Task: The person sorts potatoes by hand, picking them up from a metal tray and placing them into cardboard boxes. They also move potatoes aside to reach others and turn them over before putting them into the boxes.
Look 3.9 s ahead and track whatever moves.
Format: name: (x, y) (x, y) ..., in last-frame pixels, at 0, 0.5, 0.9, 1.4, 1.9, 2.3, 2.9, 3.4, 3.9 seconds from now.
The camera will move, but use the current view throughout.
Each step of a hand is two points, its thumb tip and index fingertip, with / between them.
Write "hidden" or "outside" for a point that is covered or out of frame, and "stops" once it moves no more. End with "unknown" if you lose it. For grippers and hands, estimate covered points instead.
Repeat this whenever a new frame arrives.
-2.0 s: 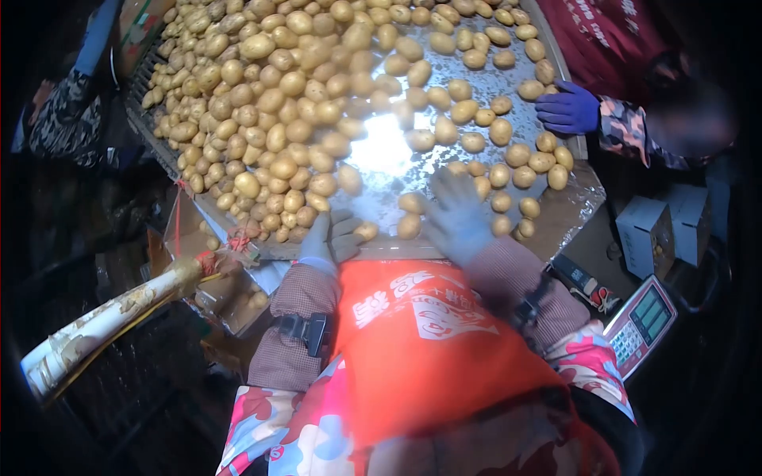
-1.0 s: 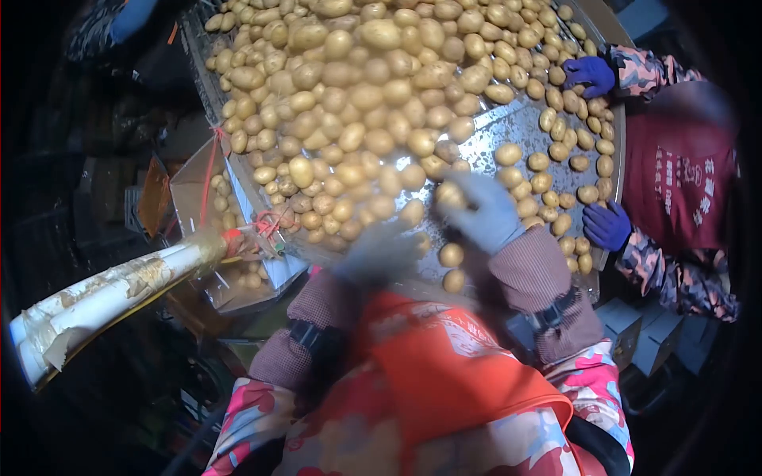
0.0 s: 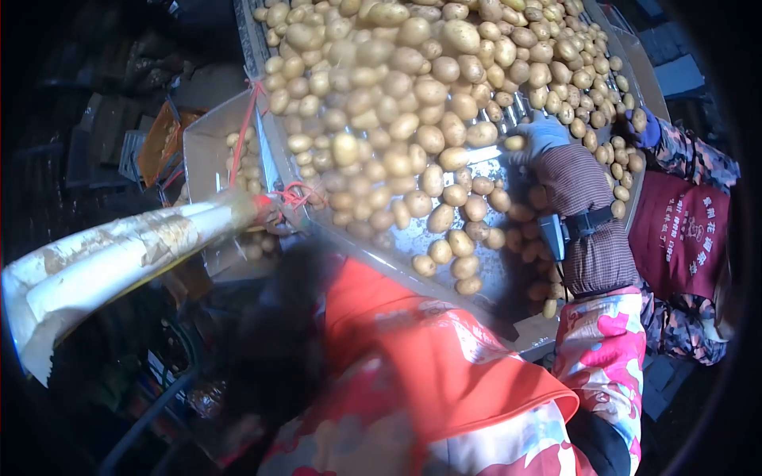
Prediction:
yellow oval potato: (371, 254) (423, 248) (367, 245) (348, 273) hidden hidden hidden hidden hidden
tan potato: (514, 143) (424, 226) (384, 213) (350, 241) hidden hidden hidden hidden hidden
tan oblong potato: hidden hidden (461, 70) (384, 254) hidden hidden hidden hidden hidden
left hand: (341, 225)/(356, 215) (428, 225)/(447, 219) (366, 223)/(386, 215) (362, 247)/(384, 242) (180, 268)/(187, 257) (301, 257)/(321, 264) (399, 223)/(415, 237) (390, 219)/(409, 235) (406, 254)/(416, 256)
right hand: (507, 150)/(515, 124) (440, 221)/(432, 184) (454, 83)/(456, 50) (415, 242)/(414, 207) (411, 276)/(400, 258) (462, 282)/(470, 258) (580, 244)/(592, 233) (517, 298)/(530, 279) (494, 263)/(503, 245)

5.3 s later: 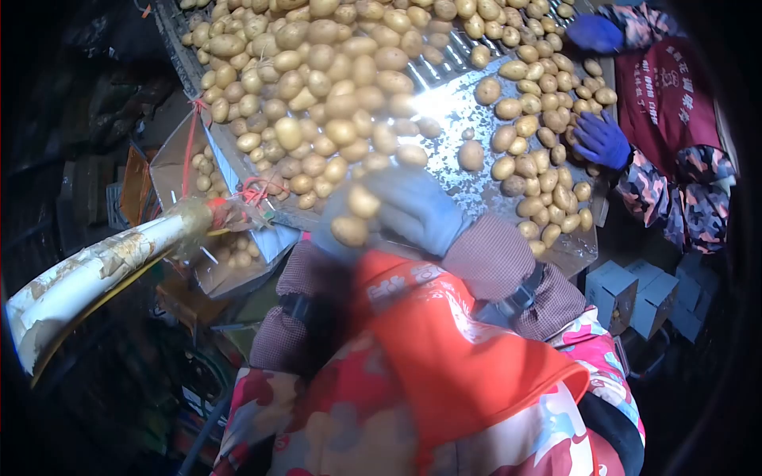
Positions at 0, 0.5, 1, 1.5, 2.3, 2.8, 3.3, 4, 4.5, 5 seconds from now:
tan oval potato: (349, 230) (349, 234) (201, 272) hidden hidden hidden hidden hidden hidden hidden
tan oval potato: (411, 156) (390, 217) hidden hidden hidden hidden hidden hidden hidden hidden
small yellow potato: (404, 227) (404, 227) (404, 227) (404, 227) (404, 227) (404, 227) (404, 227) (404, 227) (404, 227) (407, 245)
left hand: (354, 194)/(378, 187) (345, 202)/(374, 195) (221, 250)/(214, 238) (356, 235)/(381, 228) (161, 233)/(157, 222) (321, 211)/(348, 214) (346, 192)/(371, 199) (352, 183)/(376, 194) (347, 186)/(372, 197) (430, 247)/(433, 235)
right hand: (401, 192)/(394, 162) (442, 185)/(438, 160) (517, 149)/(527, 126) (511, 128)/(510, 100) (520, 190)/(527, 161) (473, 212)/(484, 170) (585, 191)/(590, 195) (500, 244)/(504, 224) (566, 141)/(577, 139) (497, 265)/(496, 249)

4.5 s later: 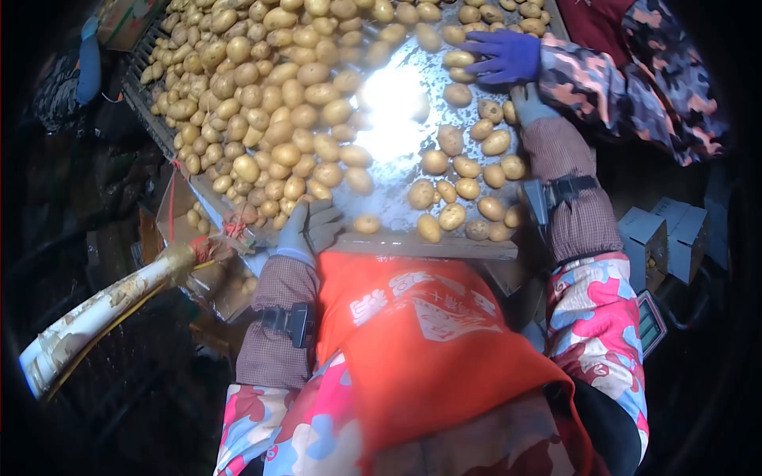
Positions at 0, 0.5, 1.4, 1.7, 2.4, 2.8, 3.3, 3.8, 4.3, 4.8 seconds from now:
small yellow potato: (367, 224) (374, 238) hidden hidden hidden hidden hidden hidden hidden hidden
round tan potato: hidden hidden hidden hidden (303, 262) (284, 266) hidden hidden hidden hidden
left hand: (300, 200)/(330, 202) (395, 235)/(395, 223) (268, 215)/(259, 202) (285, 181)/(277, 169) (295, 241)/(307, 229) (270, 248)/(275, 236) (276, 256)/(286, 249) (270, 310)/(274, 299) (301, 218)/(295, 207) (302, 207)/(296, 200)
right hand: (514, 86)/(530, 80) (462, 238)/(456, 221) (428, 191)/(433, 179) (435, 199)/(437, 190) (430, 183)/(424, 165) (346, 206)/(346, 206) (333, 195)/(327, 173) (400, 188)/(391, 174) (446, 216)/(436, 198) (475, 200)/(467, 185)

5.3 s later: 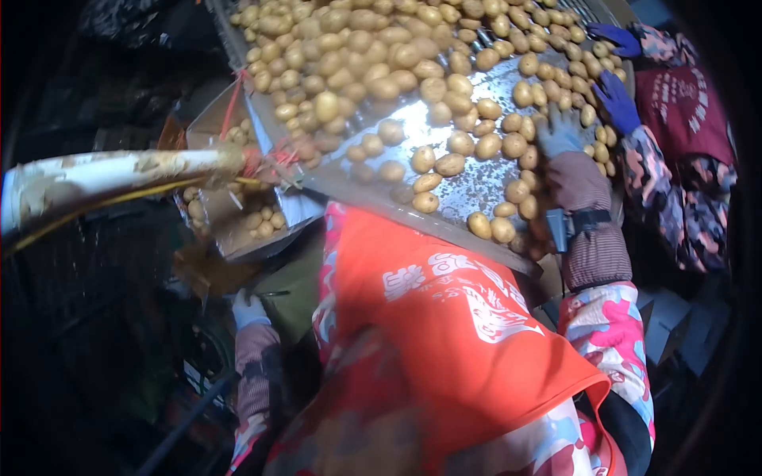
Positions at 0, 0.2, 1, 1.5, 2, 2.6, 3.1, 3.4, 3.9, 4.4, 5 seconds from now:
yellow oval potato: hidden hidden hidden hidden (532, 182) (405, 217) (369, 203) (321, 195) hidden hidden hidden
golden potato: hidden hidden hidden hidden hidden (442, 184) (371, 171) (317, 163) hidden hidden hidden
brownish potato: hidden hidden hidden hidden hidden hidden (444, 145) (298, 186) hidden hidden hidden
left hand: (250, 296)/(246, 289) (311, 231)/(313, 219) (409, 162)/(412, 172) (407, 165)/(414, 173) (459, 174)/(470, 189) (432, 199)/(441, 178) (358, 147)/(398, 150) (307, 182)/(334, 143) (247, 213)/(258, 200) (375, 118)/(373, 105) (346, 81)/(341, 64)
right hand: (540, 122)/(553, 103) (538, 171)/(550, 145) (472, 161)/(479, 137) (570, 215)/(573, 193) (537, 214)/(527, 196) (456, 188)/(450, 170) (436, 157)/(440, 131) (396, 91)/(392, 61) (436, 117)/(428, 99) (415, 147)/(410, 133) (513, 92)/(514, 75)

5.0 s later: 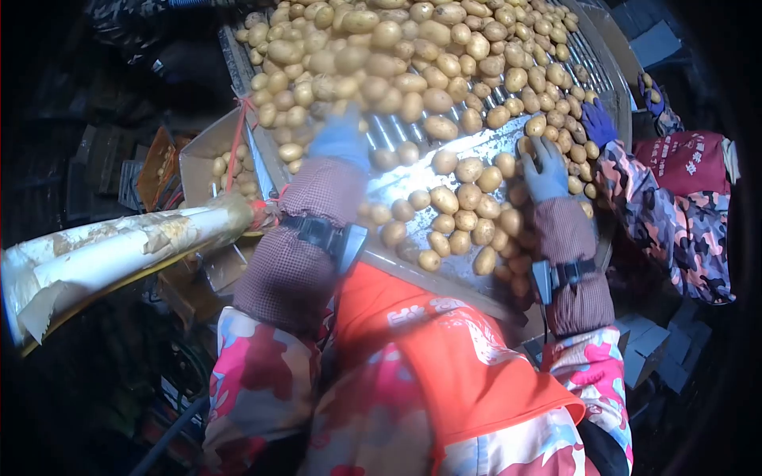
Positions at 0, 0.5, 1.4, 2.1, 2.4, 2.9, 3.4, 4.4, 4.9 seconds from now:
round tan potato: hidden hidden hidden (473, 191) (369, 260) (347, 263) hidden hidden hidden
left hand: (361, 130)/(357, 108) (369, 135)/(363, 121) (364, 149)/(365, 140) (255, 257)/(267, 246) (369, 242)/(378, 228) (348, 219)/(373, 225) (243, 256)/(266, 247) (458, 204)/(464, 185) (234, 248)/(217, 238)
right hand: (526, 157)/(530, 138) (524, 180)/(523, 168) (445, 152)/(438, 137) (480, 167)/(468, 170) (403, 202)/(404, 186) (420, 263)/(411, 233) (513, 155)/(514, 137) (558, 192)/(571, 179) (506, 288)/(511, 265)

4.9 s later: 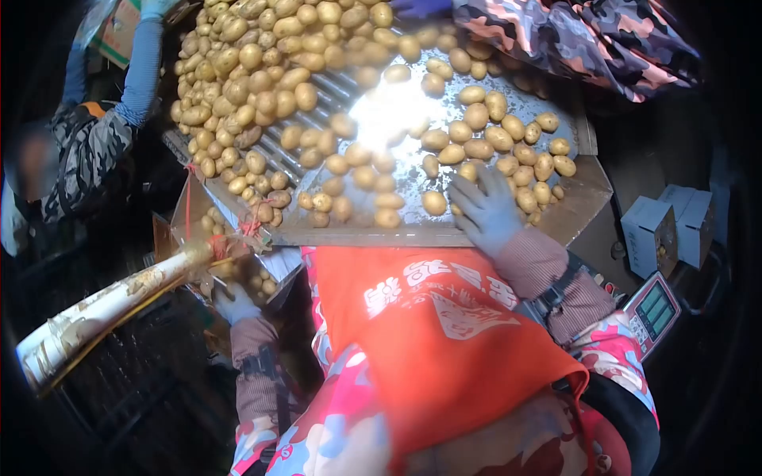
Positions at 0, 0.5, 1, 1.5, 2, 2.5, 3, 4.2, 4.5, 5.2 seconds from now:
large brownish potato: hidden hidden hidden hidden hidden hidden (425, 107) (353, 231) (349, 236) (346, 231)
left hand: (231, 285)/(216, 283) (302, 228)/(301, 211) (332, 225)/(332, 212) (393, 205)/(395, 186) (370, 142)/(361, 118) (354, 96)/(341, 79) (218, 93)/(212, 100) (314, 224)/(315, 196) (299, 204)/(310, 198) (302, 210)/(316, 199)
right hand: (467, 215)/(457, 190) (539, 120)/(544, 99) (536, 177)/(533, 148) (488, 120)/(482, 86) (470, 184)/(474, 148) (465, 171)/(472, 136) (463, 170)/(470, 133) (426, 88)/(423, 80) (377, 119)/(348, 102) (367, 132)/(368, 112)

